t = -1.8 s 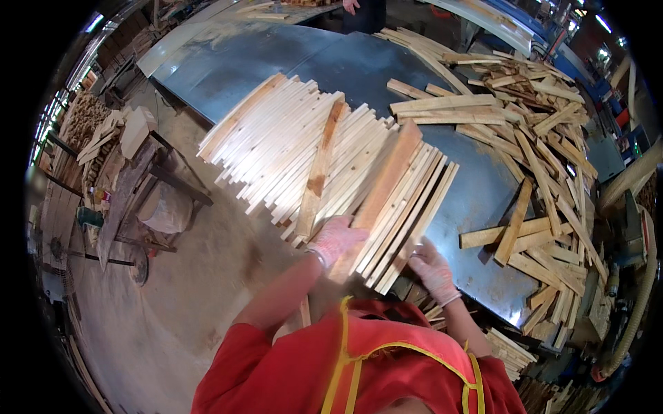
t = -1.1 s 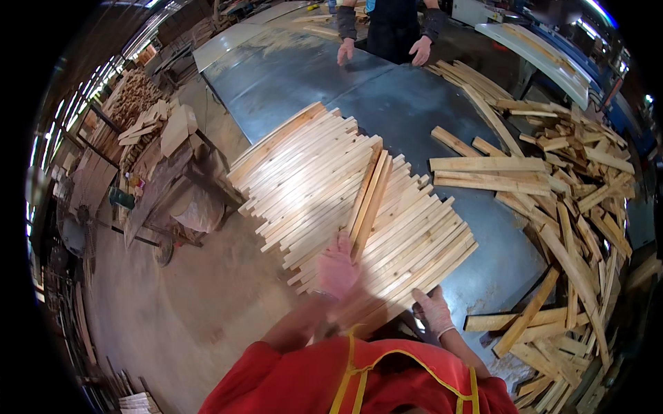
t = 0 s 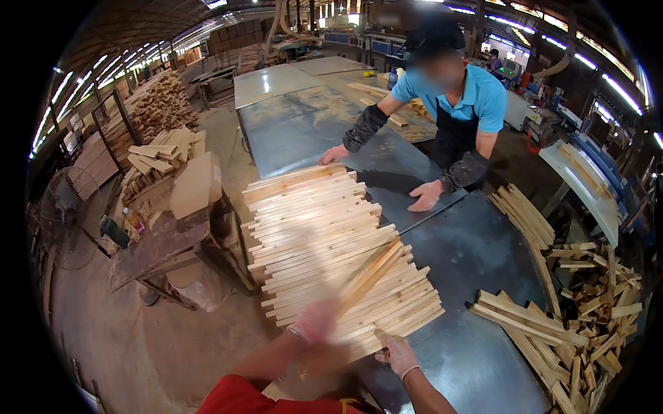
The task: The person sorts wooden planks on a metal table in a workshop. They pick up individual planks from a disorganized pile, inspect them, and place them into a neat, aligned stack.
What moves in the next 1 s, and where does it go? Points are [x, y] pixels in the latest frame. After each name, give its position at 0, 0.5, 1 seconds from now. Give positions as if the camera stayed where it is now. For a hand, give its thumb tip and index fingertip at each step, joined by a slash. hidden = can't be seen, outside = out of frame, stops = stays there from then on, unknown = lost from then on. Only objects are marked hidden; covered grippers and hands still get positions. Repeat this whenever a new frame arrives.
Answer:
stack of aligned pale planks: [337, 264] [343, 276] [343, 276]
reddish-brown wooden plank: [368, 282] [350, 294] [350, 294]
left hand: [336, 324]/[335, 299] [473, 363]/[472, 358] [501, 389]/[504, 387]
right hand: [379, 334]/[384, 341] [486, 341]/[483, 333] [516, 377]/[508, 369]

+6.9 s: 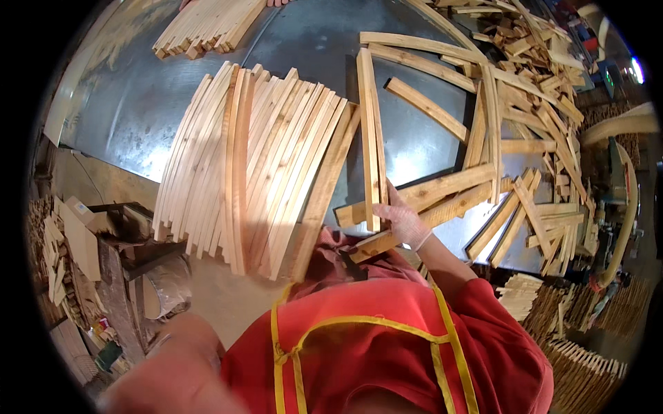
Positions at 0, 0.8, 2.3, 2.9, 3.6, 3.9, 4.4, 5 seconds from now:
pair of long pale planks: [371, 135] [471, 129] [471, 129] [471, 129] hidden hidden hidden hidden
yellowish wooden plank: [435, 215] [423, 241] [343, 182] [360, 205] hidden hidden hidden hidden
small bunch of wooden planks: hidden hidden [325, 177] [357, 195] [477, 131] [488, 142] hidden hidden
right hand: [377, 206]/[383, 178] [333, 262]/[329, 236] [347, 170]/[343, 175] [350, 190]/[363, 176] [484, 168]/[482, 140] [455, 158]/[457, 136] [356, 179]/[366, 152] [413, 172]/[412, 149]

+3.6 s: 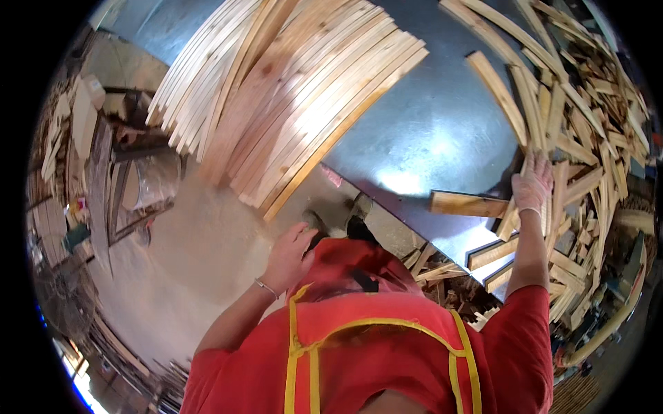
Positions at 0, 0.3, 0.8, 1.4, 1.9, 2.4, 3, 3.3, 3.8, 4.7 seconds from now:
small bunch of wooden planks: [534, 135] [541, 150] hidden hidden hidden hidden hidden hidden hidden hidden
pink and white knit glove: [331, 176] [331, 176] [331, 176] [331, 176] [325, 175] [323, 274] [488, 327] [493, 322] [502, 312] [429, 387]
left hand: [309, 253]/[314, 232] [303, 268]/[298, 264] [275, 265]/[272, 258] [307, 219]/[304, 216] [321, 190]/[321, 189] [316, 279]/[315, 276] [494, 326]/[507, 328] [543, 325]/[552, 320] [540, 322]/[558, 318] [460, 392]/[461, 404]
right hand: [523, 177]/[533, 147] [499, 149]/[510, 128] [384, 123]/[405, 99] [449, 141]/[459, 116] [460, 154]/[469, 130] [405, 127]/[412, 116] [609, 292]/[610, 237] [613, 313]/[612, 240] [582, 370]/[607, 344] outside/[587, 363]

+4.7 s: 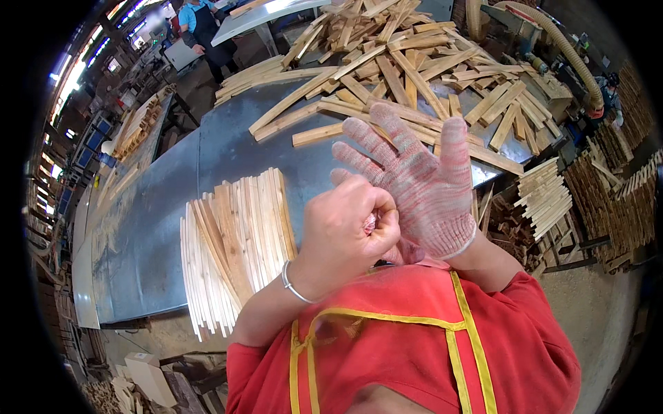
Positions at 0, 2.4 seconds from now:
pink and white knit glove: [392, 240] [404, 185]
left hand: [383, 213]/[384, 212] [221, 410]/outside
right hand: [461, 116]/[373, 107] [407, 159]/[381, 166]

